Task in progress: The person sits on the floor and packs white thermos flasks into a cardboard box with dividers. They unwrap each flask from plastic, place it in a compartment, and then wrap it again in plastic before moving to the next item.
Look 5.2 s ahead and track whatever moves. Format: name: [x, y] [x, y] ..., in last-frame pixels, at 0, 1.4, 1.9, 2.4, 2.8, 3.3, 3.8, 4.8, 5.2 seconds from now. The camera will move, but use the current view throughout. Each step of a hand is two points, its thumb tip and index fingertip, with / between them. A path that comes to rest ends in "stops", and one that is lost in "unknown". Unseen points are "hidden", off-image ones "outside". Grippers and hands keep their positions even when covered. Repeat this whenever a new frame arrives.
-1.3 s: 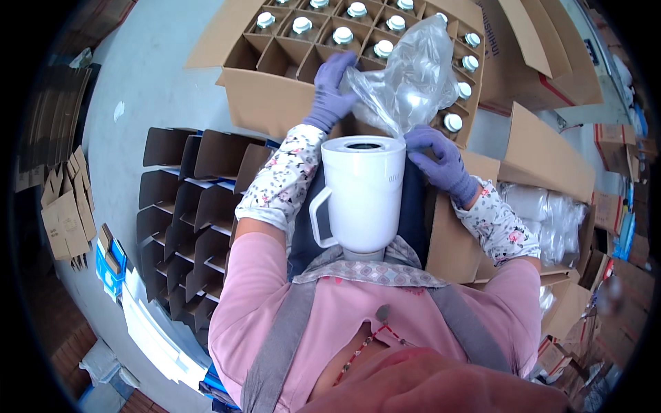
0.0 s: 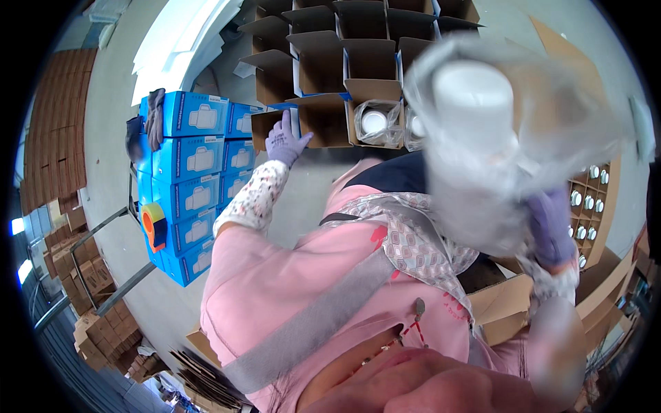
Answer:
white thermos flask with handle: [477, 155] [339, 120] hidden hidden hidden hidden hidden hidden hidden
clear plastic bag: [511, 129] [341, 129] hidden hidden hidden hidden hidden hidden hidden
white thermos body with handle and orange label: hidden hidden [461, 368] [451, 352] [441, 348] [443, 341] [530, 311] [514, 216] [508, 214]
clear plastic bag: hidden hidden [461, 371] [461, 362] [450, 356] [449, 346] [540, 328] [589, 178] [589, 178]
white thermos cup lid: hidden hidden hidden hidden hidden hidden hidden [557, 194] [586, 183]
left hand: [308, 134]/[286, 112] [321, 138]/[317, 117] [491, 265]/[511, 277] [463, 296]/[471, 317] [463, 297]/[470, 316] [464, 306]/[474, 326] [533, 276]/[551, 269] [559, 188]/[567, 160] [536, 226]/[560, 224]
right hand: [506, 184]/[498, 166] [452, 193]/[461, 176] [456, 307]/[476, 322] [456, 363]/[453, 366] [450, 358]/[447, 363] [462, 343]/[459, 344] [540, 317]/[558, 313] [563, 210]/[585, 201] [576, 183]/[593, 187]

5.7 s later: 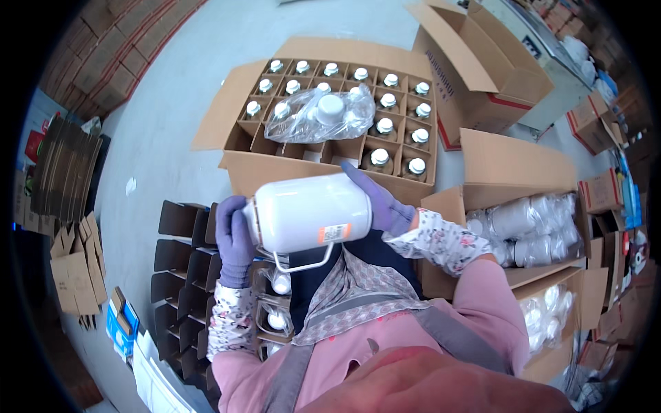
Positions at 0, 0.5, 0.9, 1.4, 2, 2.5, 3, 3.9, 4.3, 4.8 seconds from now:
white thermos body with handle and orange label: [310, 213] [315, 230] [322, 253] [343, 272] [343, 272] [343, 272] [343, 266] [397, 301] [391, 303] [366, 277]
white thermos base cap with black center: [360, 201] [377, 211] [386, 248] [360, 194] [324, 106] [332, 150] [332, 150] [332, 150] [332, 150] [340, 148]
silver glass thermos liner: [379, 159] [379, 159] [379, 159] [379, 159] [375, 163] [366, 141] [442, 217] hidden hidden hidden
left hand: [235, 214]/[242, 203] [230, 264]/[233, 249] [277, 262]/[268, 251] [347, 223]/[369, 195] [321, 113]/[327, 95] [387, 179]/[326, 118] [329, 326]/[346, 319] [358, 282]/[354, 285] [353, 288]/[359, 281] [338, 293]/[350, 258]
right hand: [353, 170]/[342, 165] [373, 257]/[363, 176] [400, 291]/[373, 214] [383, 174]/[338, 178] [378, 170]/[372, 155] [368, 144]/[368, 95] [475, 216]/[472, 179] [403, 288]/[394, 266] [395, 292]/[385, 277] [338, 131]/[334, 121]

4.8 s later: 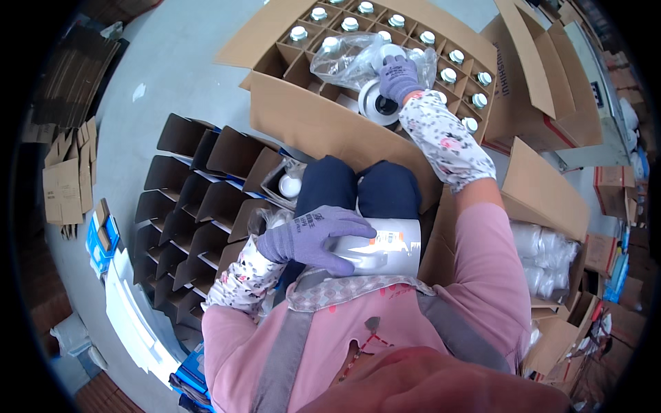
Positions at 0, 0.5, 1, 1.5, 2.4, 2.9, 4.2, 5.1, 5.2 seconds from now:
white thermos body with handle and orange label: [374, 248] [360, 256] [360, 256] [371, 252] [356, 263] [358, 250] [361, 246] [359, 236] [347, 215]
white thermos base cap with black center: [381, 102] [396, 136] [435, 218] [420, 252] [398, 268] [391, 234] [385, 229] [385, 213] [368, 186]
left hand: [348, 266]/[372, 231] [378, 140]/[382, 131] [393, 254]/[419, 238] [353, 263]/[340, 258] [336, 242]/[333, 242] [324, 250]/[325, 244] [341, 279]/[330, 274] [333, 251]/[331, 243] [318, 227]/[316, 213]
right hand: [387, 84]/[384, 72] [391, 173]/[403, 145] [464, 205]/[428, 193] [402, 289]/[423, 214] [394, 307]/[381, 248] [433, 295]/[420, 247] [399, 235]/[396, 206] [389, 223]/[390, 213] [382, 162]/[378, 148]

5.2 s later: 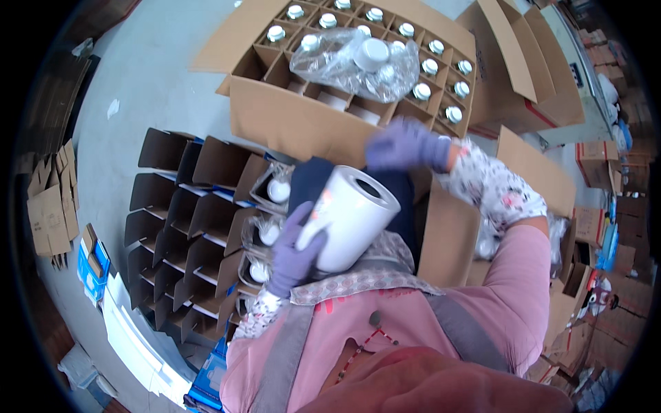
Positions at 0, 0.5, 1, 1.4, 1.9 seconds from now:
white thermos body with handle and orange label: [347, 219] [265, 109] [283, 147] [352, 201] [360, 207]
clear plastic bag: [352, 64] [352, 64] [352, 64] [359, 56] [370, 104]
white thermos cup lid: [372, 54] [369, 109] [352, 180] [353, 260] [358, 268]
white thermos base cap with black center: [368, 189] [219, 102] [233, 134] [349, 157] [359, 159]
left hand: [320, 234]/[316, 219] [290, 151]/[264, 136] [293, 200]/[282, 182] [329, 231]/[326, 209] [326, 133]/[323, 118]
right hand: [379, 163]/[373, 148] [368, 137]/[373, 84] [350, 186]/[366, 143] [336, 43]/[368, 34] [406, 168]/[404, 155]

